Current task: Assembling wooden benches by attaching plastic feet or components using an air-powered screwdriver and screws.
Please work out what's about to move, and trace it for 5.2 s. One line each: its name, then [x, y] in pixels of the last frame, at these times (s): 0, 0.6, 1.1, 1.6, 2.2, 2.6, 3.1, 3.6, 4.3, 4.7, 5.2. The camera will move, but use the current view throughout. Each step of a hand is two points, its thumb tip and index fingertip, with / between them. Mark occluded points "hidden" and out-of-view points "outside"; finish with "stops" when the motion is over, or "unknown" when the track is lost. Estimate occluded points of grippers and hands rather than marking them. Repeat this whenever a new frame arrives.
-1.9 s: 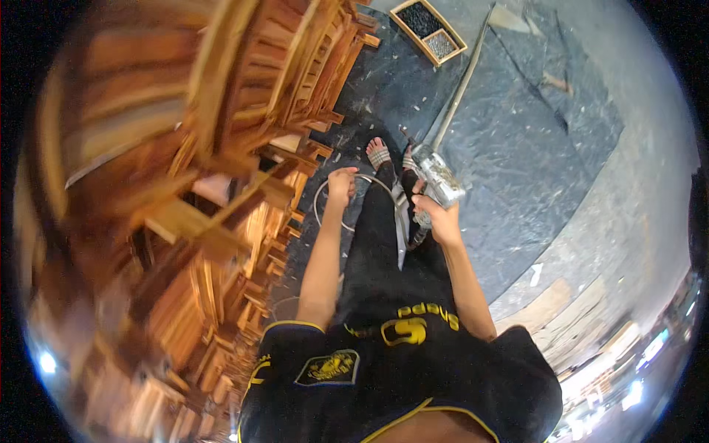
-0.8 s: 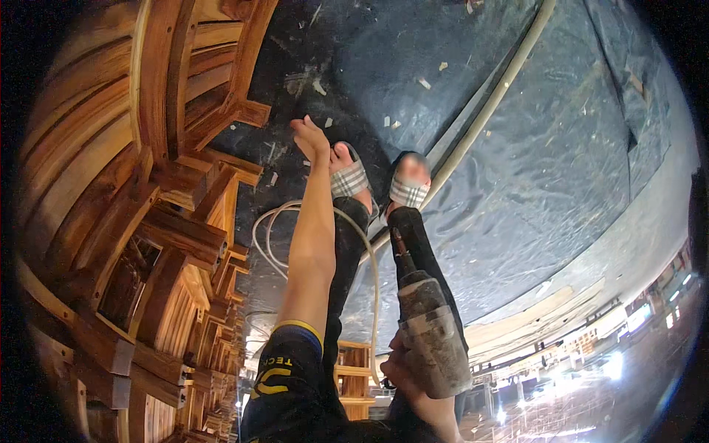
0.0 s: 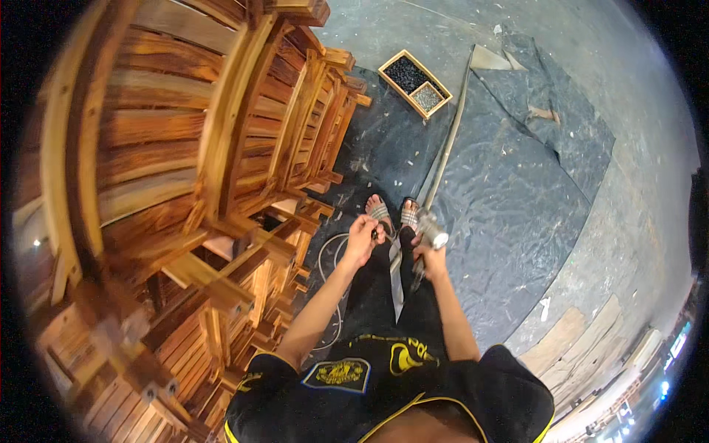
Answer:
silver air-powered screwdriver: [431, 231] [459, 190] [442, 237] [443, 234] [440, 330] [440, 317] [429, 312] [440, 316] [404, 316] [407, 291] [397, 287]
single silver screw: hidden hidden hidden hidden hidden hidden [225, 320] [220, 230] [216, 257] [235, 242] [227, 244]
handful of silver screws: [374, 235] hidden hidden hidden hidden hidden hidden [269, 352] [274, 279] [287, 279] [302, 280]
left hand: [374, 220]/[375, 220] [355, 155]/[354, 161] [361, 140]/[355, 146] [390, 161]/[395, 168] [232, 246]/[272, 270] [196, 282]/[248, 294] [174, 302]/[217, 317] [223, 340]/[236, 311] [265, 268]/[278, 254] [300, 271]/[317, 262] [311, 288]/[325, 266]
right hand: [417, 252]/[419, 240] [448, 202]/[452, 196] [433, 243]/[435, 236] [432, 246]/[433, 242] [414, 349]/[414, 336] [418, 342]/[424, 312] [407, 339]/[403, 321] [403, 351]/[388, 322] [384, 342]/[360, 323] [389, 326]/[363, 297] [381, 325]/[365, 299]

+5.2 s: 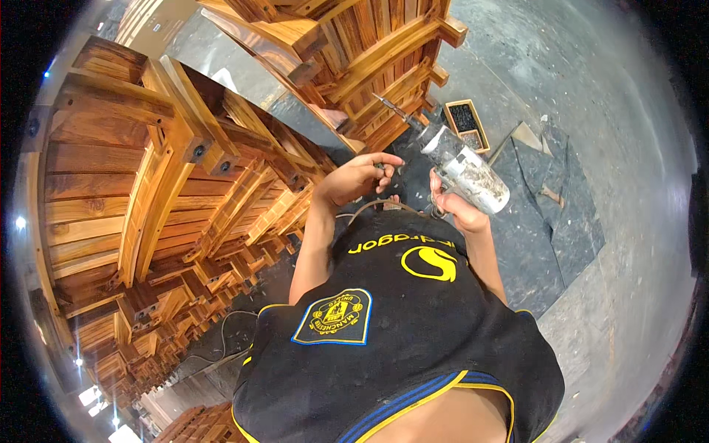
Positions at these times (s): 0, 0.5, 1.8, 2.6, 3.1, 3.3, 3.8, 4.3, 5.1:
silver air-powered screwdriver: [465, 169] [462, 176] [454, 173] [458, 172] [458, 173] [455, 173] [438, 179] [433, 173] [433, 150]
single silver screw: [378, 97] [374, 105] [370, 104] [378, 101] [380, 102] [377, 103] [357, 117] [359, 115] [353, 90]
single black plastic foot: hidden hidden hidden hidden hidden [346, 123] [349, 114] [348, 103] [347, 85]
handful of silver screws: [379, 167] [363, 176] [357, 152] [361, 146] [364, 153] [362, 144] [346, 136] hidden hidden
left hand: [383, 175]/[401, 166] [371, 157]/[382, 170] [351, 151]/[366, 135] [357, 148]/[374, 130] [365, 138]/[380, 134] [358, 128]/[376, 128] [339, 108]/[358, 115] [346, 105]/[362, 112] [340, 76]/[358, 84]
right hand: [440, 201]/[438, 177] [438, 206]/[437, 175] [435, 203]/[432, 172] [434, 201]/[436, 169] [437, 200]/[435, 174] [433, 197]/[432, 177] [424, 206]/[419, 188] [422, 201]/[420, 177] [421, 179]/[417, 156]

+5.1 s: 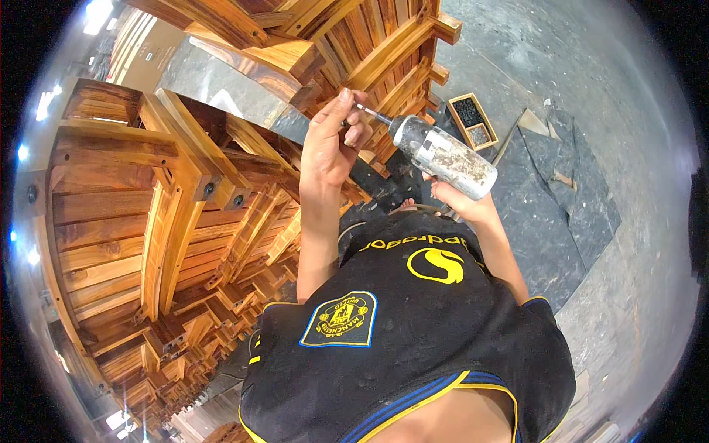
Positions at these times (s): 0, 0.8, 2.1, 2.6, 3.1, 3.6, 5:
silver air-powered screwdriver: [445, 157] [409, 132] [405, 122] [403, 125] [400, 120] [436, 146] [481, 225]
single silver screw: [358, 105] [320, 71] [318, 68] [316, 69] [312, 67] [306, 73] hidden
single black plastic foot: [351, 103] [315, 68] [310, 67] [310, 67] [310, 67] [310, 67] hidden
left hand: [343, 92]/[361, 98] [310, 77]/[332, 65] [222, 45]/[226, 29] [223, 45]/[226, 30] [220, 45]/[220, 28] [225, 78]/[230, 58] [469, 117]/[472, 121]
right hand: [436, 188]/[430, 165] [398, 168]/[400, 135] [400, 162]/[397, 134] [399, 160]/[396, 136] [391, 155]/[394, 132] [431, 174]/[432, 148] [468, 228]/[470, 232]

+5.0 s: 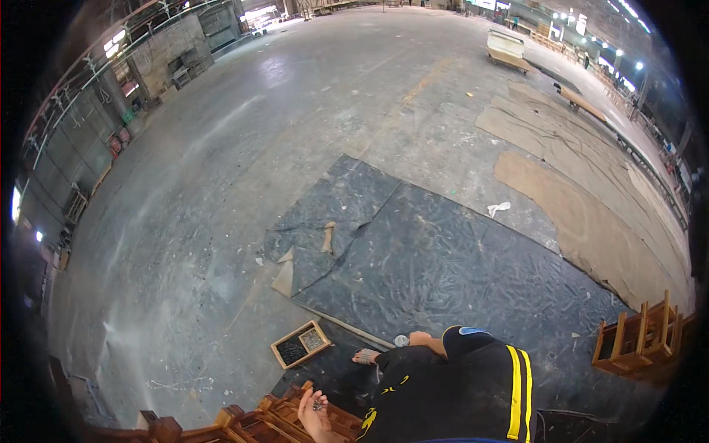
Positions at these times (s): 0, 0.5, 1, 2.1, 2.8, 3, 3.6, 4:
silver air-powered screwdriver: [401, 341] [381, 331] [381, 334] [376, 337] [371, 327] [364, 335] [358, 343] [358, 343]
handful of silver screws: [318, 405] [303, 378] hidden hidden hidden hidden hidden [313, 360]
left hand: [308, 395]/[310, 390] [295, 364]/[298, 360] [287, 358]/[293, 355] [305, 375]/[312, 373] [320, 366]/[317, 359] [311, 356]/[304, 349] [311, 367]/[305, 362] [308, 356]/[303, 352]
right hand: [406, 350]/[409, 343] [385, 343]/[388, 336] [388, 345]/[392, 338] [385, 344]/[386, 339] [381, 337]/[382, 332] [373, 336]/[372, 332] [349, 347]/[347, 343] [318, 343]/[314, 341]

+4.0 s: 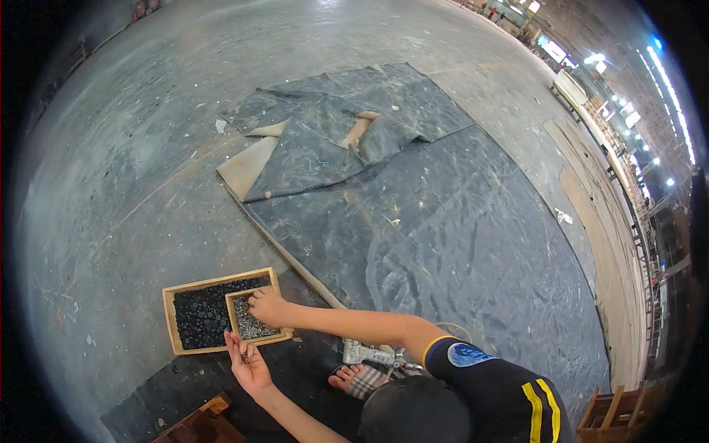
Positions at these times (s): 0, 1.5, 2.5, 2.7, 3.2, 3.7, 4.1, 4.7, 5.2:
handful of silver screws: [245, 357] [263, 323] [270, 348] [259, 355] [232, 347] [224, 318] hidden hidden hidden
handful of black plastic feet: hidden hidden hidden hidden hidden [206, 314] [213, 327] [231, 343] [215, 336]
left hand: [236, 345]/[227, 331] [249, 316]/[258, 309] [259, 336]/[261, 323] [249, 348]/[246, 335] [217, 342]/[221, 329] [204, 312]/[207, 304] [203, 318]/[207, 312] [220, 340]/[217, 334] [204, 329]/[207, 320]
right hand: [265, 319]/[257, 312] [253, 307]/[242, 302] [230, 309]/[219, 305] [219, 323]/[213, 312] [212, 323]/[220, 314] [181, 301]/[192, 313] [180, 299]/[186, 304] [222, 327]/[218, 324] [198, 321]/[192, 318]

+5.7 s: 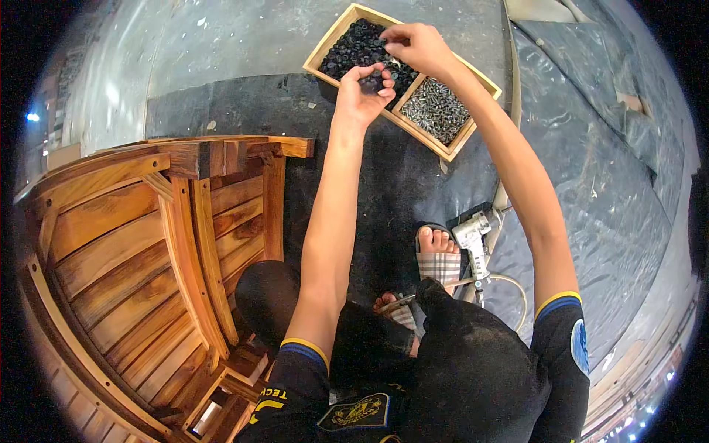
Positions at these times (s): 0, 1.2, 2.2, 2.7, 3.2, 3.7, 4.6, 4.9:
silver air-powered screwdriver: [471, 233] [475, 237] [425, 154] [431, 187] [347, 303] [357, 298] [281, 276] [360, 343]
thin pale air hose: [512, 281] [512, 281] [512, 281] [512, 281] [395, 279] [363, 251] [340, 309] [335, 379]
handful of black plastic feet: [371, 83] [363, 188] [359, 280] [347, 294] [335, 313] [339, 326] [330, 383] [330, 439]
left hand: [368, 68]/[377, 66] [365, 170]/[384, 163] [351, 268]/[362, 260] [326, 287]/[336, 278] [317, 309]/[321, 297] [324, 319]/[328, 310] [316, 374]/[330, 373] [314, 433]/[327, 429]
right hand: [389, 49]/[384, 37] [481, 250]/[491, 229] [444, 158]/[439, 133] [462, 190]/[429, 167] [363, 283]/[347, 282] [380, 281]/[363, 276] [347, 300]/[291, 266] [367, 324]/[351, 324]

